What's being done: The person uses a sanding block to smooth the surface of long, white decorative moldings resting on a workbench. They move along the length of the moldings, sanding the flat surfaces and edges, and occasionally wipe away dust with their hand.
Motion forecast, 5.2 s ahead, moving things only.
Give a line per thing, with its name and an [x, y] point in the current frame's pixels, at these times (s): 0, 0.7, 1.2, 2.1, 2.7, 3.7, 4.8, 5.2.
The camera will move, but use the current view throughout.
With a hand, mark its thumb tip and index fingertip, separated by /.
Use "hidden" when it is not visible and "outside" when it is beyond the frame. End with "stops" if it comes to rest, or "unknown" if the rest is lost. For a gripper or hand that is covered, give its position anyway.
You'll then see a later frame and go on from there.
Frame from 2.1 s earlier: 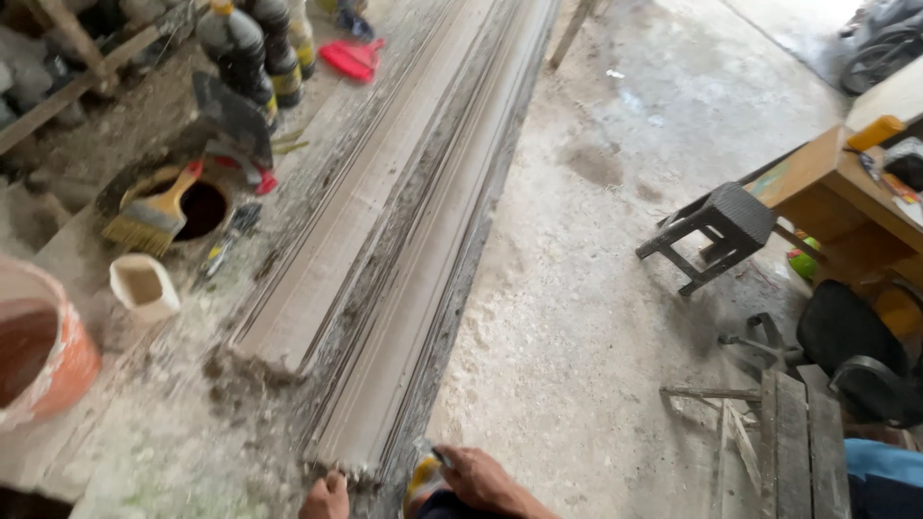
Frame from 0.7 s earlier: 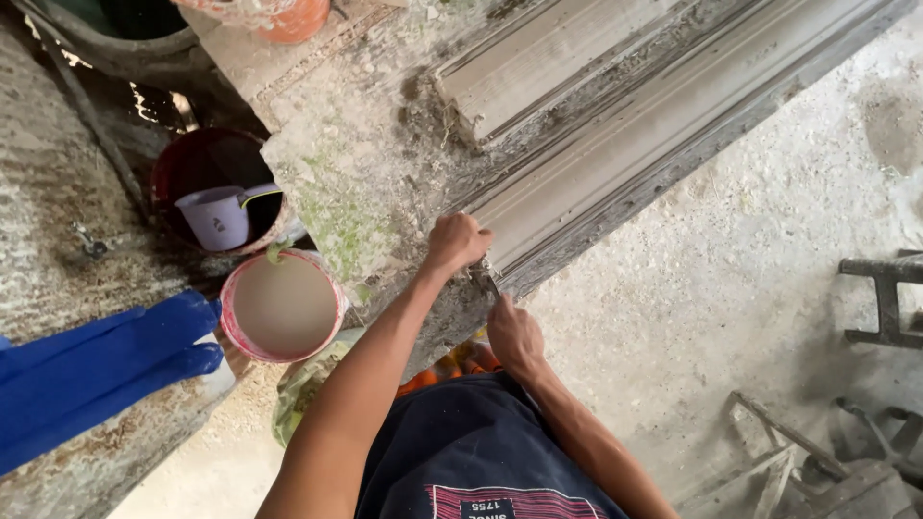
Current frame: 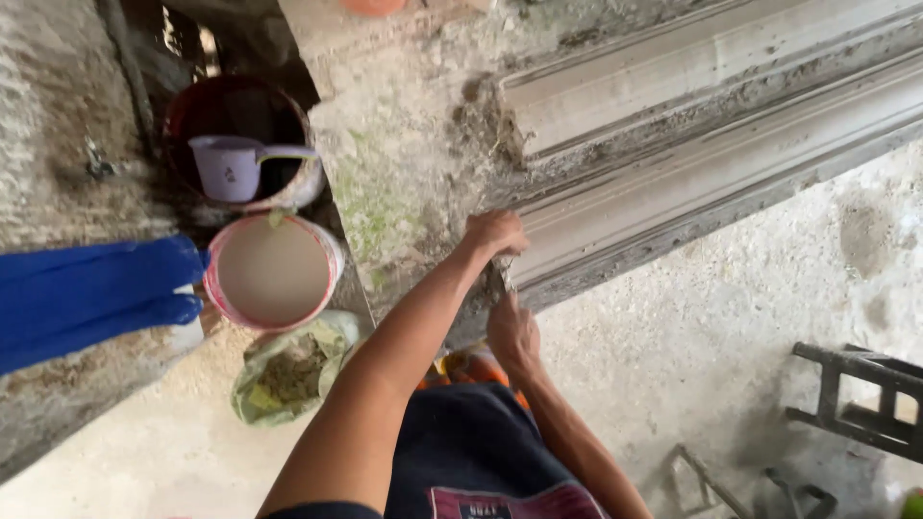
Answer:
metal scraper with reddish handle: [508, 288] [499, 311] [493, 327] [494, 302] [496, 285] [506, 314] [499, 316] [511, 297]
left hand: [508, 250]/[505, 244] [509, 262]/[509, 248] [508, 251]/[501, 249] [508, 247]/[504, 249] [519, 251]/[513, 254] [516, 244]/[506, 251] [525, 245]/[512, 251] [529, 244]/[515, 250]
right hand: [493, 297]/[501, 298] [474, 267]/[481, 265] [501, 348]/[499, 322] [471, 269]/[469, 256] [476, 313]/[474, 292] [500, 281]/[498, 278] [500, 330]/[501, 313] [508, 308]/[506, 298]

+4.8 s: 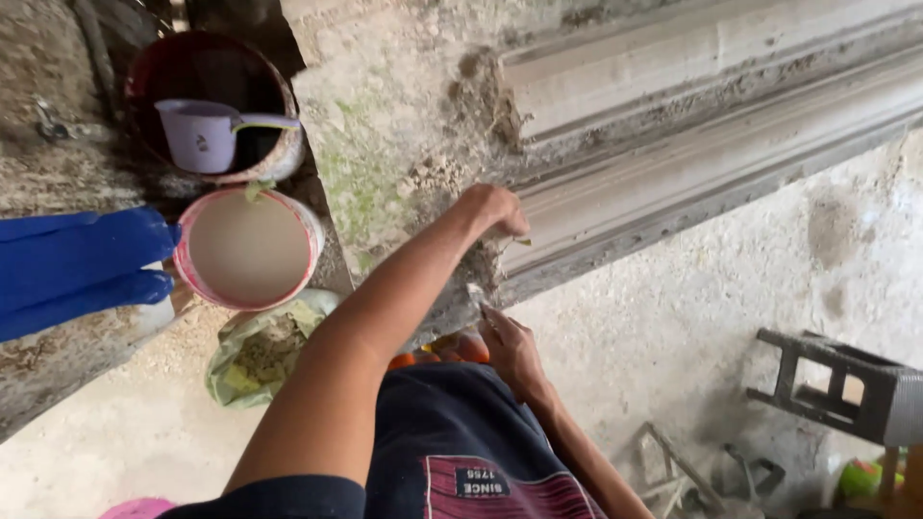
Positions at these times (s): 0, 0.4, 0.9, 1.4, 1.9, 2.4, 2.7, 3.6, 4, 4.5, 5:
metal scraper with reddish handle: [483, 307] [496, 287] [493, 310] [488, 264] [479, 252] [478, 274] [471, 259] [555, 322] [519, 333] [536, 349] [479, 316]
left hand: [512, 233]/[498, 238] [515, 232]/[500, 238] [525, 234]/[509, 225] [520, 238]/[505, 227] [511, 236]/[496, 234] [513, 233]/[498, 242] [509, 236]/[497, 242] [469, 231]/[474, 199] [442, 260]/[435, 212] [477, 300]/[474, 259] [345, 333]/[332, 341]
right hand: [484, 322]/[485, 304] [492, 299]/[490, 288] [482, 328]/[491, 302] [476, 280]/[480, 260] [467, 279]/[467, 267] [463, 281]/[468, 259] [457, 278]/[458, 267] [562, 345]/[548, 325] [532, 356]/[518, 331] [540, 369]/[539, 346] [492, 332]/[466, 310]

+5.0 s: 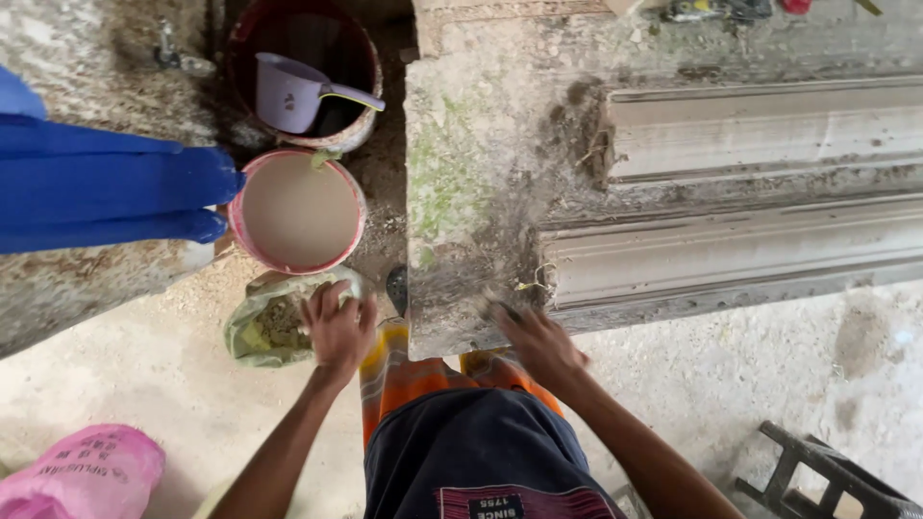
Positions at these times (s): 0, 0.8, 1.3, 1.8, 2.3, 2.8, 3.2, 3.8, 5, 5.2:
metal scraper with reddish handle: [509, 316] [423, 285] [462, 301] [415, 349] [398, 308] [532, 335] [618, 295] [716, 186] [699, 187] [718, 186]
left hand: [376, 299]/[361, 304] [350, 287]/[363, 281] [369, 312]/[388, 301] [355, 330]/[387, 316] [374, 308]/[393, 310] [351, 334]/[340, 315] [424, 248]/[411, 249] [622, 191]/[619, 174] [657, 175]/[629, 178] [624, 181]/[614, 181]
right hand: [517, 334]/[498, 306] [422, 299]/[424, 280] [451, 312]/[459, 320] [434, 367]/[420, 354] [405, 317]/[413, 313] [527, 354]/[532, 363] [625, 308]/[620, 299] [732, 191]/[700, 173] [712, 201]/[694, 187] [741, 189]/[721, 188]

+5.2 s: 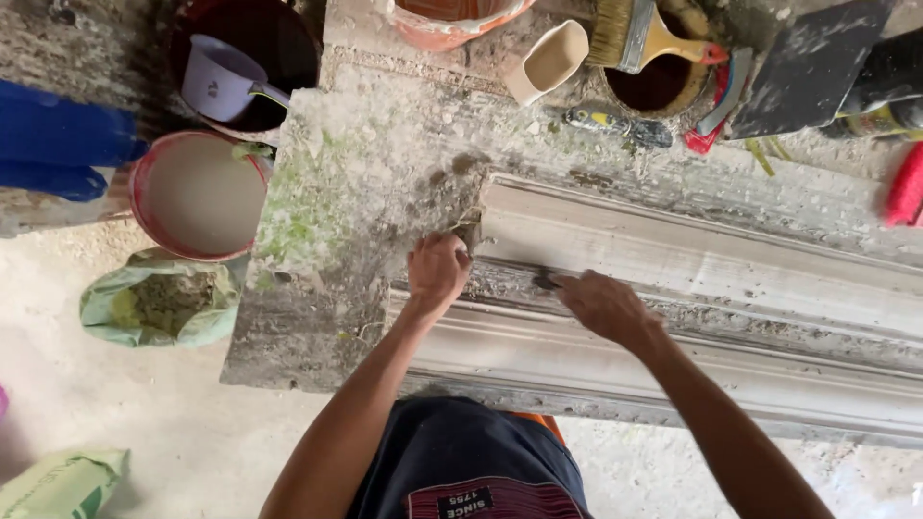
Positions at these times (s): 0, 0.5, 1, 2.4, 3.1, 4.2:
metal scraper with reddish handle: [552, 283] [514, 273] [513, 267] [532, 272] [505, 291] [490, 268]
left hand: [465, 255]/[458, 252] [448, 242]/[451, 236] [449, 241]/[454, 245] [493, 289]/[458, 233] [446, 246]/[449, 221] [487, 214]/[493, 215]
right hand: [566, 292]/[559, 285] [523, 285]/[518, 272] [525, 279]/[521, 271] [544, 286]/[551, 294] [509, 306]/[503, 300] [481, 277]/[481, 284]

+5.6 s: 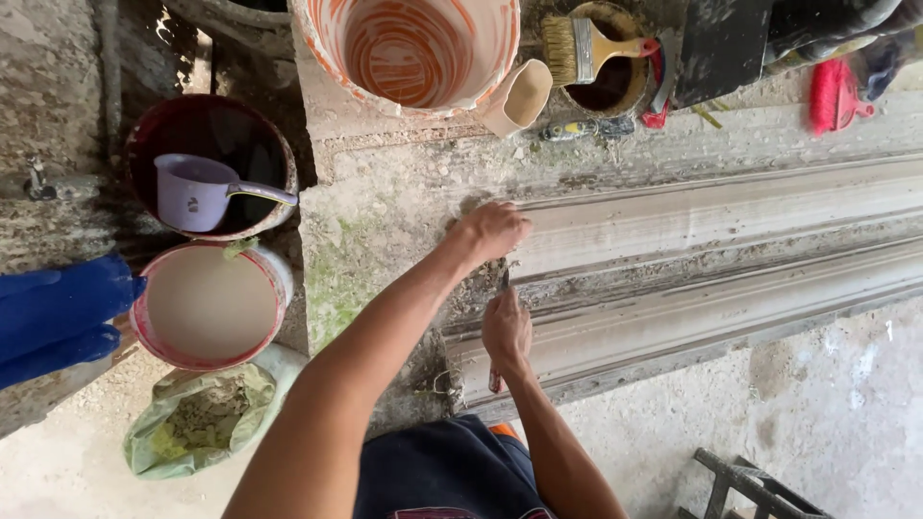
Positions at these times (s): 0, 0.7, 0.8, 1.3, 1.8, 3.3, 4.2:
metal scraper with reddish handle: [505, 285] [500, 265] [502, 265] [521, 332] [504, 260] [486, 304] [498, 345]
left hand: [509, 230]/[511, 232] [528, 235]/[521, 226] [530, 234]/[526, 223] [535, 217]/[533, 212] [490, 206]/[501, 201] [496, 201]/[498, 203] [491, 194]/[493, 182]
right hand: [501, 294]/[498, 304] [496, 268]/[496, 278] [495, 264]/[498, 273] [498, 248]/[503, 253] [494, 235]/[493, 245] [484, 319]/[490, 297] [492, 351]/[495, 323]

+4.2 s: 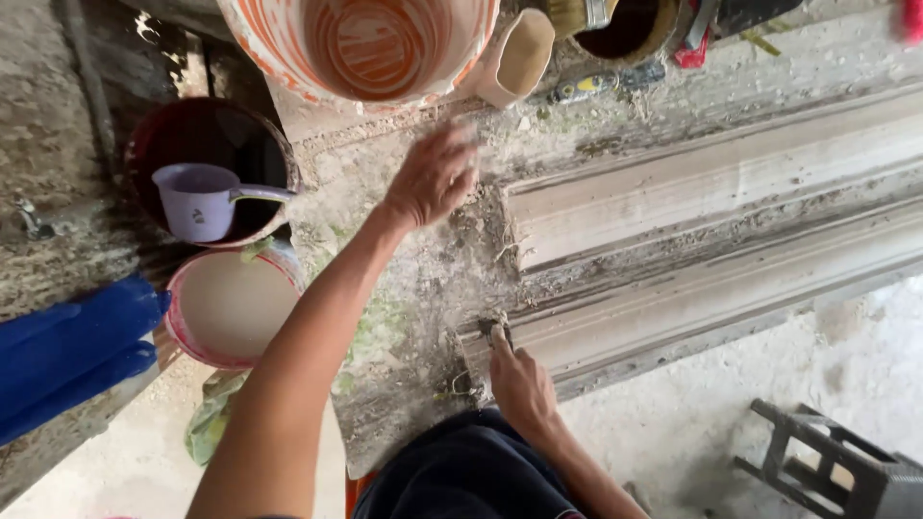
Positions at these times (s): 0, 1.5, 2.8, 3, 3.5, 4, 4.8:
metal scraper with reddish handle: [498, 334] [519, 372] [507, 439] [498, 449] [446, 434] [377, 378] [360, 386]
left hand: [478, 175]/[483, 158] [460, 333]/[473, 307] [424, 432]/[433, 379] [433, 396]/[436, 379] [273, 454]/[265, 460] [294, 460]/[274, 455] [305, 447]/[278, 439]
right hand: [491, 341]/[493, 311] [523, 398]/[519, 370] [510, 462]/[514, 430] [499, 471]/[500, 440] [451, 448]/[438, 424] [370, 382]/[364, 355] [346, 385]/[351, 360]

